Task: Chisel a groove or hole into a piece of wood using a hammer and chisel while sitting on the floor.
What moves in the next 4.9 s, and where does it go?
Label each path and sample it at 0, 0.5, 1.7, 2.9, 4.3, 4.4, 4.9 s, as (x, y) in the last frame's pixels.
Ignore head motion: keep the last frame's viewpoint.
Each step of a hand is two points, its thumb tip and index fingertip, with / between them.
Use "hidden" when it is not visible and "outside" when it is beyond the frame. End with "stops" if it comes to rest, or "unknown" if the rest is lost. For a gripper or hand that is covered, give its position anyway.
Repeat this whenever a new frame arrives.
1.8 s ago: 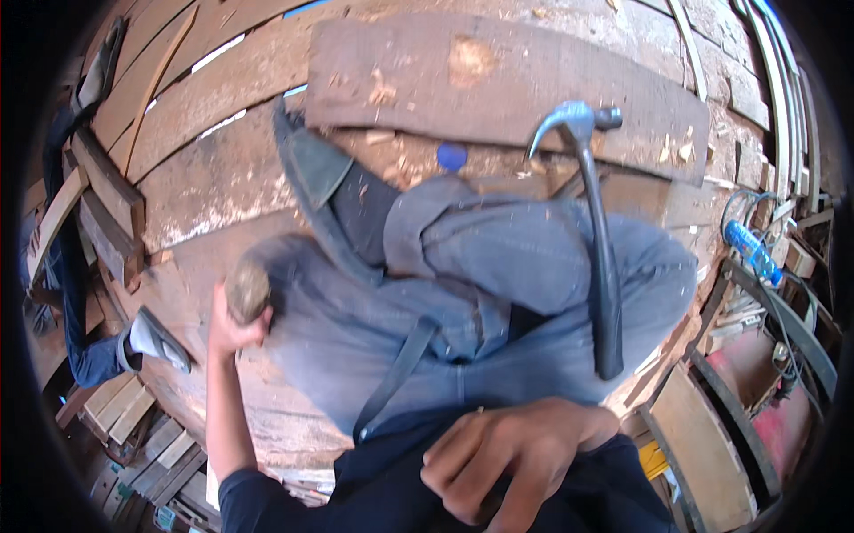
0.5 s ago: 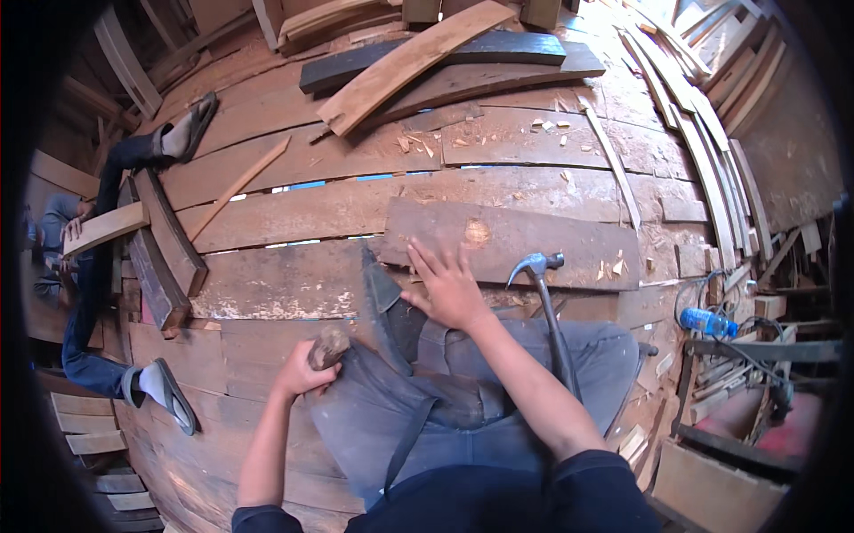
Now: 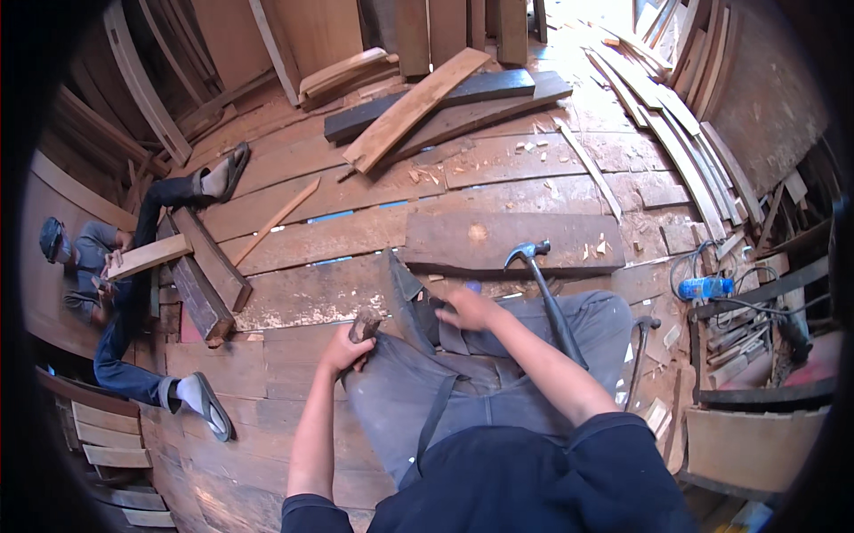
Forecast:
wooden-handled chisel: (363, 332) (361, 329) (367, 346) (391, 332) (346, 428) (345, 430) (293, 412)
left hand: (375, 343)/(367, 346) (372, 343)/(365, 343) (382, 362)/(376, 347) (400, 348)/(391, 343) (352, 415)/(339, 414) (348, 420)/(337, 419) (302, 399)/(297, 398)
right hand: (439, 316)/(434, 293) (506, 328)/(507, 306) (466, 255)/(465, 245) (486, 241)/(485, 231) (319, 524)/outside (310, 505)/(319, 521) (310, 472)/(316, 483)

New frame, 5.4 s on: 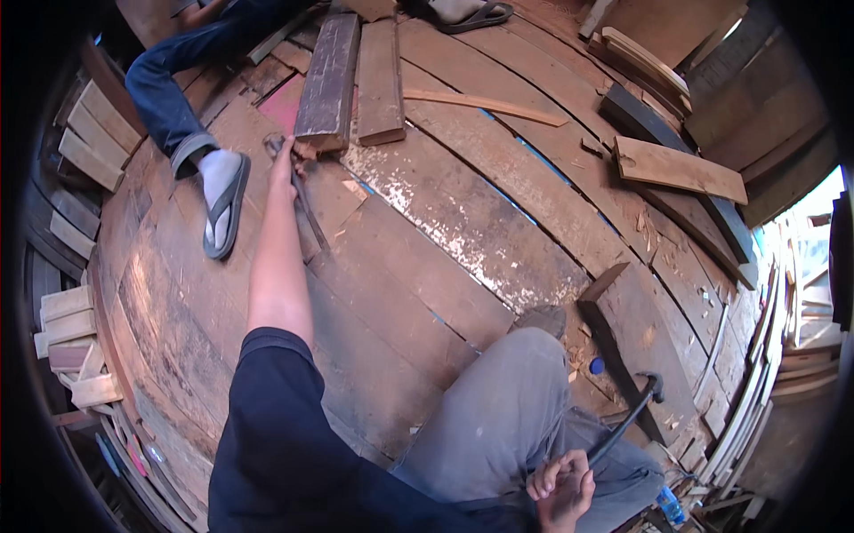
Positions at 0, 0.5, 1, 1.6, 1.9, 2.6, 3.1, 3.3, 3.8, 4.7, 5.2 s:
wooden-handled chisel: (296, 191) (313, 207) (342, 296) (283, 265) (308, 239) (320, 236) (320, 236) (283, 237) (298, 261) (691, 351) (698, 349)
dark scratched wooden beam with tenon: (328, 80) (350, 82) (365, 159) (376, 225) (376, 225) (376, 225) (376, 225) (376, 225) (372, 138) (525, 260) (576, 295)
left hand: (290, 135)/(290, 151) (317, 156)/(312, 168) (367, 265)/(359, 270) (275, 219)/(263, 222) (324, 194)/(305, 205) (341, 192)/(322, 201) (351, 202)/(329, 205) (294, 204)/(279, 205) (259, 238)/(263, 235) (705, 353)/(703, 307) (709, 355)/(713, 294)
right hand: (597, 470)/(564, 464) (587, 455)/(559, 449) (608, 468)/(586, 458) (608, 439)/(609, 438) (608, 442)/(609, 439) (606, 441)/(608, 438) (604, 431)/(607, 427) (536, 301)/(533, 291) (390, 222)/(409, 227) (641, 270)/(644, 265) (643, 351)/(665, 325)

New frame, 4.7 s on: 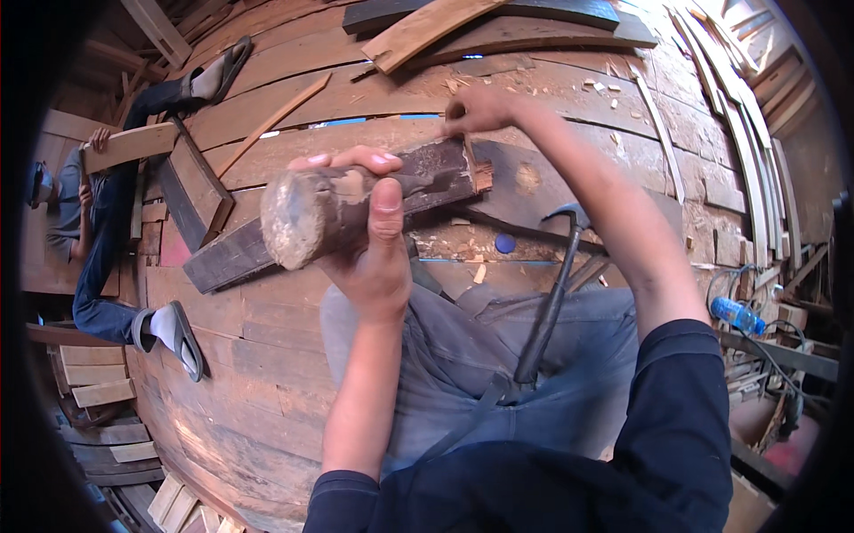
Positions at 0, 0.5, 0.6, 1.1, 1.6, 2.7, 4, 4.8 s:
wooden-handled chisel: (360, 203) (403, 180) (423, 176) (437, 196) (414, 217) (449, 119) (465, 126) (451, 107)
dark scratched wooden beam with tenon: (274, 243) (339, 208) stops
left hand: (393, 182)/(318, 155) (413, 175)/(338, 123) (456, 178)/(373, 115) (463, 185)/(398, 142) (444, 198)/(418, 184) (474, 93)/(464, 96) (476, 72)/(468, 82) (470, 75)/(461, 87)
right hand: (437, 133)/(454, 121) (503, 201)/(506, 156) (531, 222)/(535, 178) (594, 317)/(591, 265) (561, 289)/(568, 281) (539, 282)/(564, 265) (544, 276)/(568, 261) (561, 269)/(574, 247)

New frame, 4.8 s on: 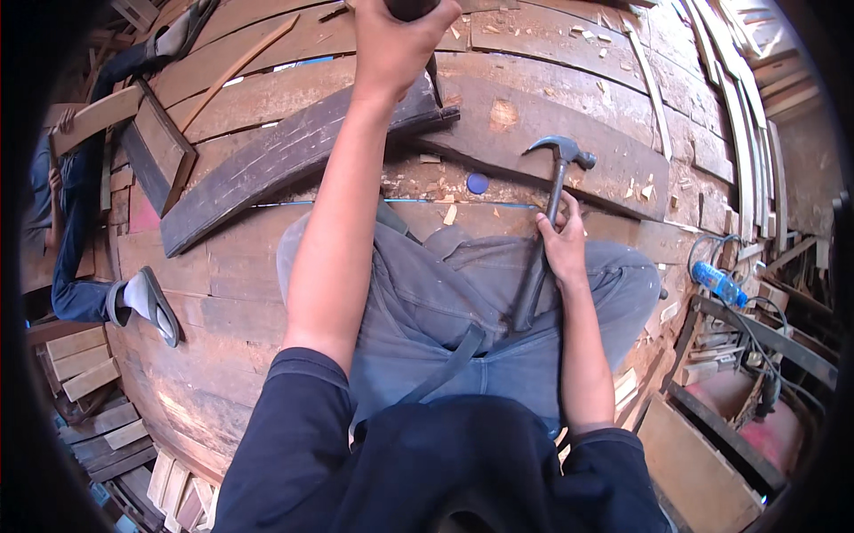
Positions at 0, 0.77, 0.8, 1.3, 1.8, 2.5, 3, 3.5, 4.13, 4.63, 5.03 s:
wooden-handled chisel: (424, 33) (415, 32) (413, 33) (416, 24) (413, 24) (408, 22) (433, 13) (430, 15) (438, 21) (425, 13) (429, 7)
black-handled claw hammer: (548, 229) (547, 220) (547, 219) (545, 216) (545, 221) (733, 40) outside outside outside hidden hidden
left hand: (448, 1)/(438, 13) outside/(434, 2) outside outside outside (436, 3)/(417, 6) (459, 4)/(442, 0) (456, 2)/outside (460, 16)/(444, 8) (463, 6)/outside (463, 4)/outside
right hand: (541, 216)/(556, 194) (539, 217)/(553, 195) (539, 217)/(554, 196) (537, 216)/(552, 193) (524, 230)/(544, 205) (754, 73)/(737, 96) outside outside outside unknown

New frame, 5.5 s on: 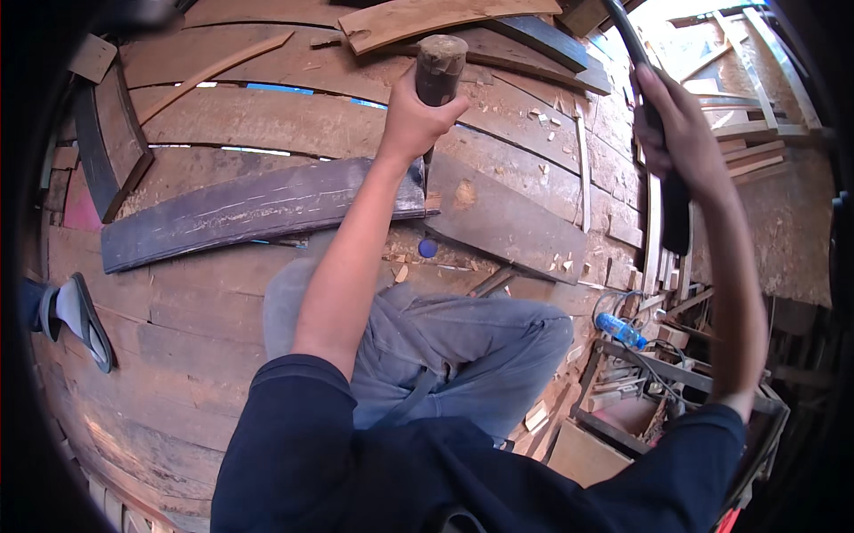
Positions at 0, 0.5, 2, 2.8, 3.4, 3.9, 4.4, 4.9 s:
wooden-handled chisel: (435, 93) (414, 94) (345, 322) (336, 318) (327, 318) (327, 309) (355, 312) (422, 252)
black-handled claw hammer: (646, 87) (539, 239) (524, 245) (524, 245) (524, 245) (524, 245) (524, 245) (516, 249)
dark scratched wooden beam with tenon: (260, 207) (260, 207) (250, 179) (251, 183) (249, 199) (226, 200) (225, 204) (265, 203)
left hand: (468, 99)/(449, 93) (448, 73)/(437, 66) (321, 356)/(284, 345) (313, 352)/(276, 338) (295, 355)/(257, 340) (306, 327)/(271, 312) (381, 312)/(354, 295) (445, 250)/(439, 217)
right hand: (640, 77)/(630, 101) (538, 236)/(527, 248) (421, 204)/(428, 192) (419, 214)/(427, 198) (427, 229)/(444, 225) (424, 212)/(441, 217) (436, 223)/(438, 223) (519, 233)/(514, 229)

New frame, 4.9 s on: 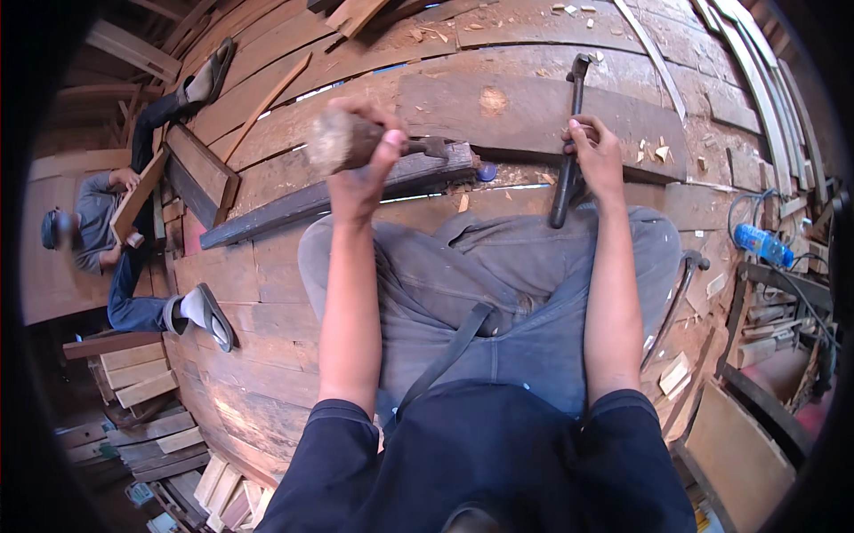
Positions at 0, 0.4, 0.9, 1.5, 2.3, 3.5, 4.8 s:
wooden-handled chisel: (374, 144) (388, 145) (388, 148) (399, 123) (414, 97) (441, 74) (441, 78)
black-handled claw hammer: (571, 137) (575, 138) (573, 139) (570, 139) (651, 88) hidden hidden
left hand: (405, 136)/(374, 106) (377, 135)/(350, 114) (383, 140)/(355, 116) (418, 110)/(389, 87) (449, 92)/(432, 78) (465, 88)/(438, 45) (468, 94)/(444, 50)
right hand: (573, 121)/(571, 121) (565, 119)/(564, 120) (563, 118)/(562, 118) (560, 120)/(559, 119) (660, 145)/(646, 151) unknown

